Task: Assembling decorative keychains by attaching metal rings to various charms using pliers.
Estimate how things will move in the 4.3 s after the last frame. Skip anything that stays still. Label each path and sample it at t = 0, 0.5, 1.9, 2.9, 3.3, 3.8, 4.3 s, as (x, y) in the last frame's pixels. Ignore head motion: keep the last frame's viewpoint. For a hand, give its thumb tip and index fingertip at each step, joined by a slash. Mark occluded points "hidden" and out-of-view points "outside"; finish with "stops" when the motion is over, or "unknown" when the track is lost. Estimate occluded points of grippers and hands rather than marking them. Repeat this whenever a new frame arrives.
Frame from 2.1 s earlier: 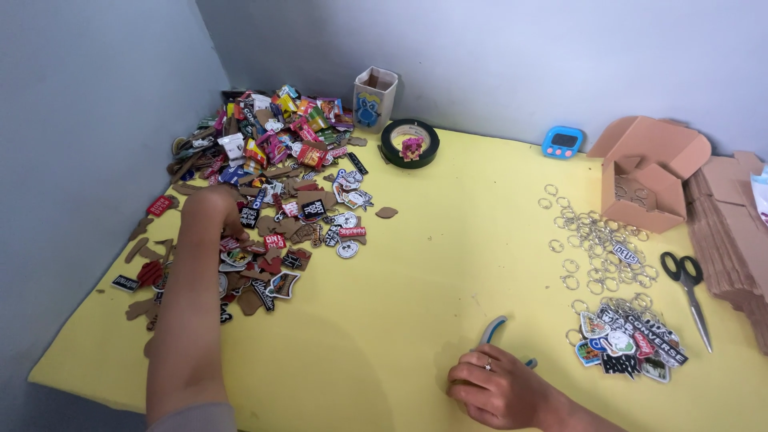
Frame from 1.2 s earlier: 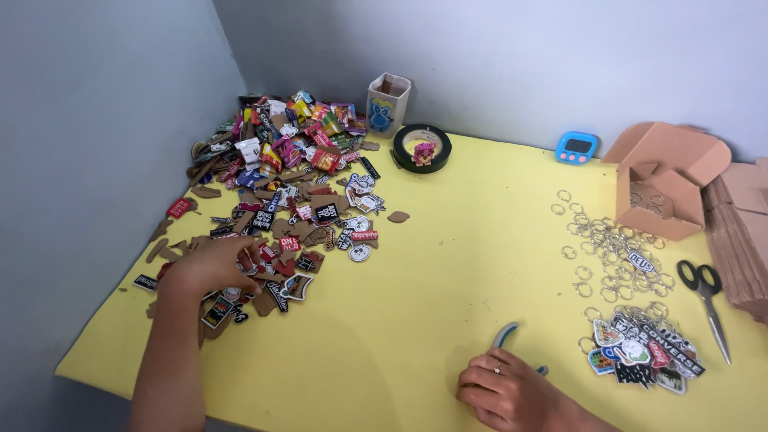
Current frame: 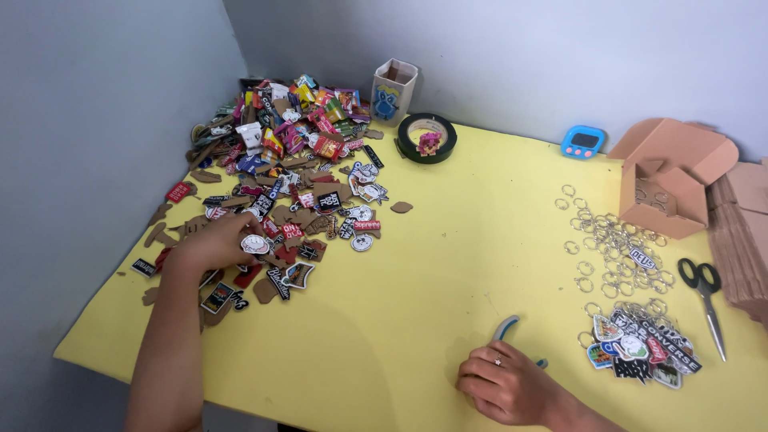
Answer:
small black-and-white oval charm: hidden hidden (474, 287) (476, 291) (477, 284) (486, 292) (488, 298)
round white charm: (256, 245) (270, 229) stops
left hand: (253, 264)/(261, 239) (252, 233)/(266, 223) (473, 293)/(486, 283) (470, 291)/(472, 279) (471, 283)/(471, 277) (475, 296)/(474, 289) (477, 302)/(475, 296)
right hand: (466, 389)/(462, 386) (465, 386)/(461, 385) (503, 320)/(506, 302) (490, 306)/(491, 301) (497, 299)/(499, 297) (512, 301)/(508, 300) (502, 304)/(503, 304)

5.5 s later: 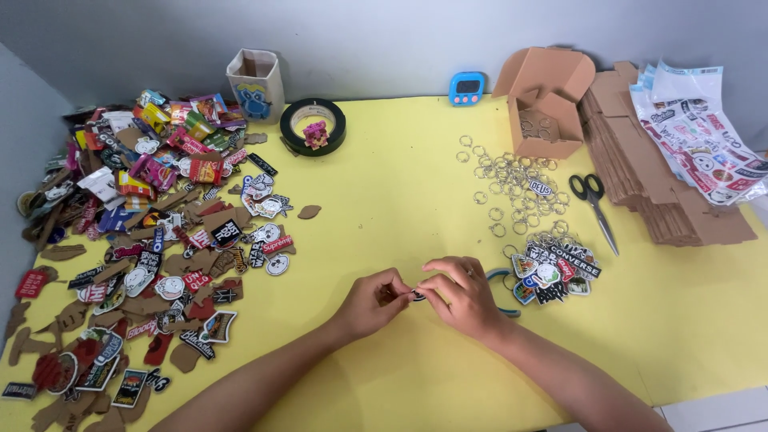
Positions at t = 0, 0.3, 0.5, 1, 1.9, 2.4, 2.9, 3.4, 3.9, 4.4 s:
small black-and-white oval charm: (416, 295) (409, 277) (404, 272) (404, 274) (404, 278) (404, 277) (409, 293) (402, 297) (408, 296) (410, 293)
metal key ring with chain: hidden hidden hidden hidden hidden (494, 168) (474, 221) (422, 287) stops
left hand: (412, 301)/(408, 297) (401, 282)/(396, 279) (397, 276)/(391, 274) (397, 281)/(392, 277) (397, 283)/(392, 280) (396, 283)/(392, 280) (403, 296)/(409, 287) (413, 310)/(407, 289) (414, 313)/(415, 308) (408, 301)/(409, 300)
right hand: (422, 289)/(426, 289) (425, 294)/(425, 292) (444, 275)/(447, 272) (497, 185)/(492, 177) (493, 173)/(492, 172) (495, 172)/(497, 167) (478, 221)/(475, 209) (433, 288)/(425, 277) (433, 286)/(427, 274) (429, 295)/(422, 279)

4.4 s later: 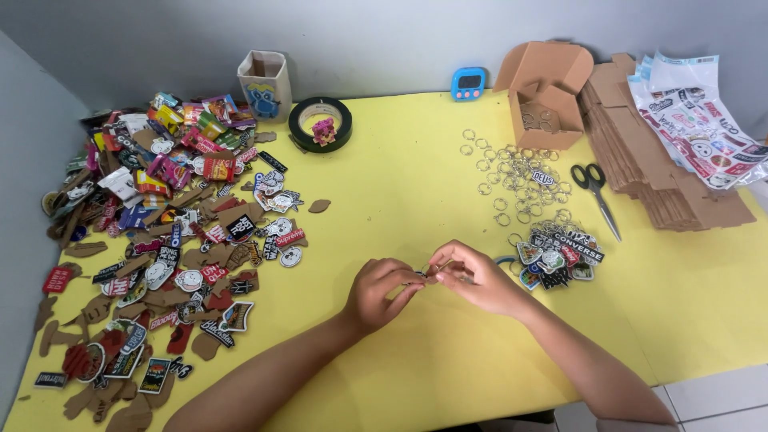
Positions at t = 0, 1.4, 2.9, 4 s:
blue-handled pliers: (502, 265) (454, 286) (447, 286) (445, 288)
metal key ring with chain: (433, 274) (422, 286) stops
left hand: (419, 284)/(421, 283) (423, 283)/(413, 278) (418, 282)/(415, 297) (413, 287)/(404, 303)
right hand: (439, 278)/(432, 263) (447, 289)/(452, 279) stops

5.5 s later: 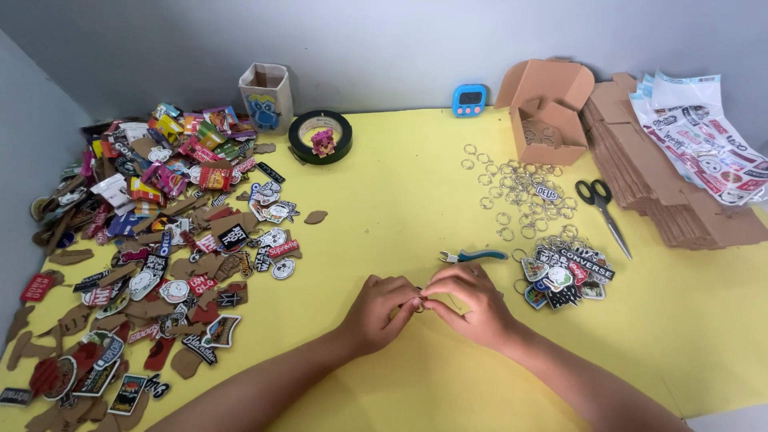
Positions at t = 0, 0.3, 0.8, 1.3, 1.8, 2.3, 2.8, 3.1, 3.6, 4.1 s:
metal key ring with chain: (420, 306) (421, 309) (425, 304) (429, 303) (433, 308) (426, 296) (426, 296) (427, 301) (427, 297) (432, 292)
left hand: (417, 300)/(418, 312) (419, 302)/(418, 312) (423, 307)/(410, 290) (424, 305)/(417, 280) (423, 306)/(419, 283) (422, 300)/(419, 283) (422, 302)/(418, 288) (425, 307)/(420, 289) (423, 302)/(419, 288) (408, 300)/(408, 288)

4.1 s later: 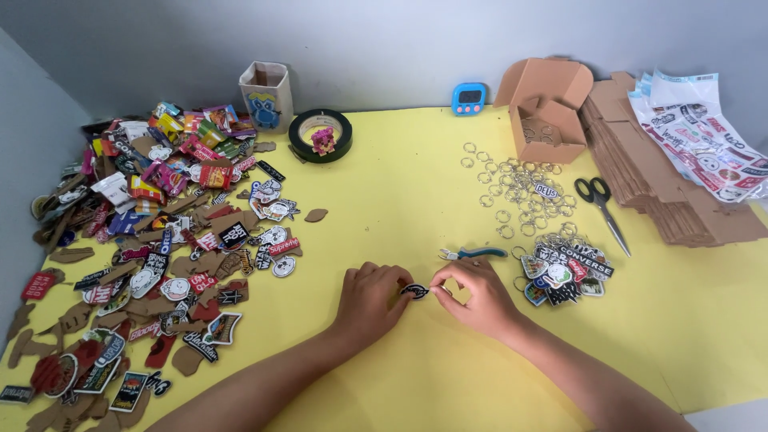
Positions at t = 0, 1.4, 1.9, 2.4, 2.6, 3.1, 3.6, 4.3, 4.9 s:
metal key ring with chain: (432, 289) (424, 295) (424, 295) (423, 295) (423, 296) (425, 300) (427, 308) (425, 306) (418, 307)
left hand: (408, 297)/(408, 285) (420, 301)/(415, 295) (419, 296)/(415, 291) (418, 293)/(415, 289) (418, 295)/(415, 290) (420, 298)/(419, 295) (422, 302)/(420, 298) (428, 309)/(425, 293) (424, 298)/(423, 291)
right hand: (435, 288)/(433, 285) (429, 289)/(427, 286) (426, 290)/(425, 290) (427, 291)/(427, 283) (426, 292)/(425, 285) (426, 295)/(423, 285) (429, 300)/(429, 294) (428, 296)/(429, 294) (447, 288)/(447, 259)

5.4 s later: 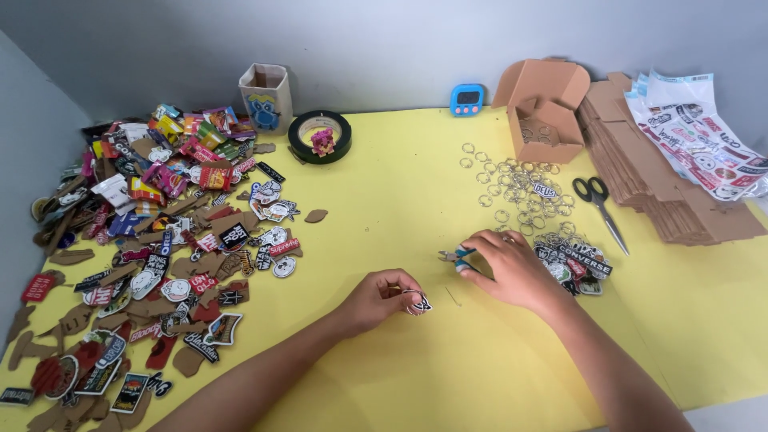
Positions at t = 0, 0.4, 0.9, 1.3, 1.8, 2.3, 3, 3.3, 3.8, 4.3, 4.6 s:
small black-and-white oval charm: (420, 305) (420, 308) (419, 330) (418, 333) (418, 333) (419, 332) (420, 329) (422, 307) stops
blue-handled pliers: (464, 258) (470, 254) (447, 304) (445, 308) (445, 310) (445, 308) (446, 308) (449, 297) stops
metal key ring with chain: (413, 308) (413, 312) (412, 331) (411, 335) (410, 335) (413, 335) (414, 333) (426, 307) hidden hidden hidden
left hand: (419, 297)/(420, 293) (421, 301)/(423, 296) (422, 322)/(423, 319) (422, 325)/(421, 323) (423, 325)/(423, 323) (424, 322)/(423, 321) (425, 321)/(424, 319) (421, 306)/(420, 302) stops
right hand: (463, 272)/(464, 247) (488, 255)/(451, 251) (456, 299)/(444, 292) (455, 301)/(441, 295) (456, 298)/(439, 295) (457, 298)/(441, 294) (458, 297)/(443, 293) (451, 295)/(445, 288) (446, 295)/(445, 290) (452, 294)/(445, 292) (452, 294)/(444, 291)

